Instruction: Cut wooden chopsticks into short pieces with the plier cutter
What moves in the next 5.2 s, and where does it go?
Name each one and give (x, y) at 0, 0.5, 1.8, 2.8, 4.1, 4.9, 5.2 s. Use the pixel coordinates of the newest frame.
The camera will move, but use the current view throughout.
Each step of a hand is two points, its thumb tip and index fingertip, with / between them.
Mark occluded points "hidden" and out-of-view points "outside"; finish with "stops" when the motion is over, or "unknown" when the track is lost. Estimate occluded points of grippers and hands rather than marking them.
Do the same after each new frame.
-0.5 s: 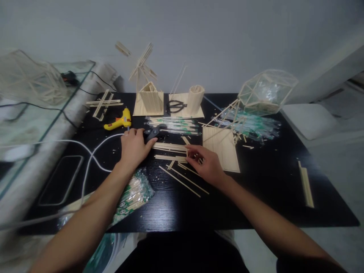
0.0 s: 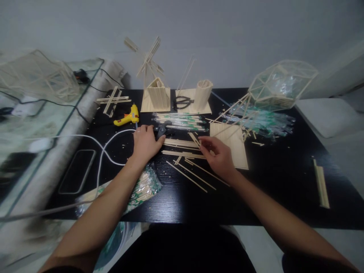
left hand: (164, 136)/(155, 128) (174, 146)/(177, 147) (173, 161)/(182, 159) (183, 169)/(184, 158) (185, 168)/(185, 159) (183, 157)/(175, 150) (185, 165)/(176, 156)
right hand: (201, 146)/(199, 139) (203, 144)/(202, 137) (202, 148)/(197, 144) (200, 149)/(196, 146) (199, 150)/(195, 147) (198, 151)/(194, 148) (196, 153)/(192, 149)

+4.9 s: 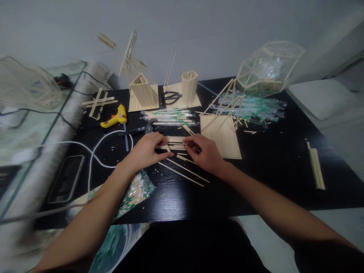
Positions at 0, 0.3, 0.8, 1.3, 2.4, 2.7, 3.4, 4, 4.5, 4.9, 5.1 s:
yellow hot glue gun: (118, 118) (118, 118) (118, 118) (118, 118) (118, 116) (118, 115) (92, 89) (42, 67) (149, 129) (145, 139) (146, 142)
left hand: (173, 154)/(164, 147) (176, 162)/(167, 153) (171, 148)/(167, 149) (169, 152)/(171, 155) (112, 121)/(112, 112) (115, 125)/(114, 114) (98, 105)/(86, 91) (69, 84)/(74, 90) (155, 134)/(159, 140) (150, 145)/(150, 146) (150, 149)/(148, 148)
right hand: (187, 146)/(184, 143) (185, 148)/(181, 144) (181, 159)/(177, 160) (180, 160)/(178, 160) (181, 158)/(180, 159) (181, 157)/(179, 159) (182, 158)/(179, 159) (181, 157)/(178, 159) (184, 158)/(185, 160) stops

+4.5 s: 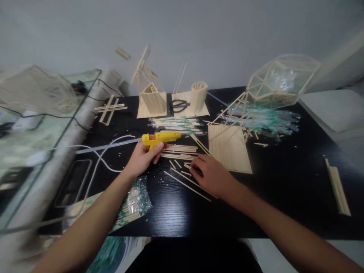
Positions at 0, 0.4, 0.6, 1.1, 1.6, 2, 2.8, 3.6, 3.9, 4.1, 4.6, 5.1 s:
yellow hot glue gun: (159, 139) (154, 147) (154, 151) (157, 150) (169, 150) (168, 156) hidden (167, 157) (167, 159) (166, 158) (167, 158) (169, 158)
wooden chopstick with short piece at its tip: hidden hidden (192, 169) (197, 168) (195, 166) (200, 167) stops
left hand: (164, 142)/(167, 148) (158, 153)/(158, 153) (158, 157)/(156, 156) (161, 155)/(160, 154) (170, 157)/(172, 155) (169, 162)/(166, 163) unknown
right hand: (192, 167)/(192, 170) (193, 167)/(193, 170) (194, 168)/(193, 171) (200, 168)/(200, 171) stops

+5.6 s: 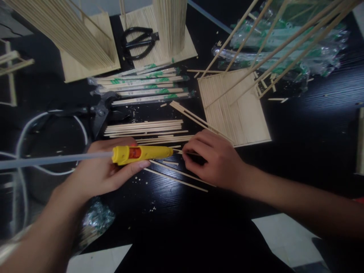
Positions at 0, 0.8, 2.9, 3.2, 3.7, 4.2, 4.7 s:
yellow hot glue gun: (140, 154) (147, 155) (61, 105) (83, 110) (82, 114) stops
left hand: (144, 161)/(135, 163) (149, 162)/(144, 163) (75, 122)/(70, 115) (86, 129)/(75, 109) (123, 140)/(126, 132) (167, 153)/(167, 153) (167, 154)/(169, 151)
right hand: (188, 152)/(186, 156) (191, 155)/(187, 151) (188, 153)/(186, 158) (187, 153)/(186, 157) (186, 153)/(186, 157) (188, 152)/(185, 153) (190, 152)/(182, 147)

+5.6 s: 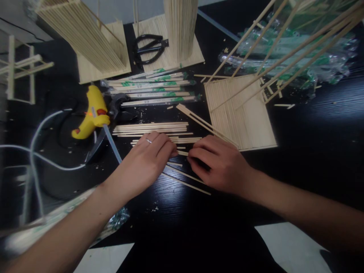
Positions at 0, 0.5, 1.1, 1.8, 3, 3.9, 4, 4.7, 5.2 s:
wooden chopstick with short piece at its tip: (193, 155) (193, 154) (200, 154) (208, 176) (205, 176) (203, 179) stops
left hand: (172, 154)/(174, 154) (172, 153)/(174, 154) (172, 155)/(173, 143) (176, 155)/(175, 156) (175, 151)/(175, 153) (179, 157)/(178, 160) (179, 157)/(178, 159) (180, 156)/(179, 160) (180, 156)/(181, 160)
right hand: (193, 156)/(190, 159) (193, 155)/(187, 155) (192, 155)/(188, 151) (184, 165)/(182, 166) (182, 164)/(183, 163) (182, 166)/(183, 167) stops

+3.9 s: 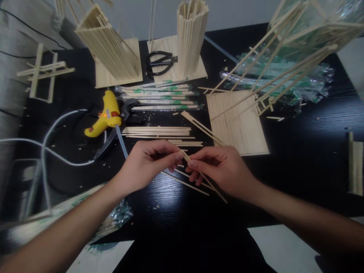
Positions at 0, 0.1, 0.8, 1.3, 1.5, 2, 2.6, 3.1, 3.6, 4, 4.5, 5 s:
wooden chopstick with short piece at its tip: (204, 177) (204, 177) (204, 177) (204, 177) (204, 177) (204, 177) (208, 179) (205, 179) (207, 176) (208, 178) (208, 174) (202, 167)
right hand: (186, 164)/(186, 166) (187, 164)/(186, 166) (185, 164)/(186, 166) (186, 163)/(186, 166) (186, 163)/(186, 166) (186, 163)/(187, 167) (184, 169)/(186, 166) (199, 143)/(199, 154) (185, 161)/(185, 164) (185, 163)/(187, 168) (187, 155)/(185, 161) (185, 169)/(189, 170)

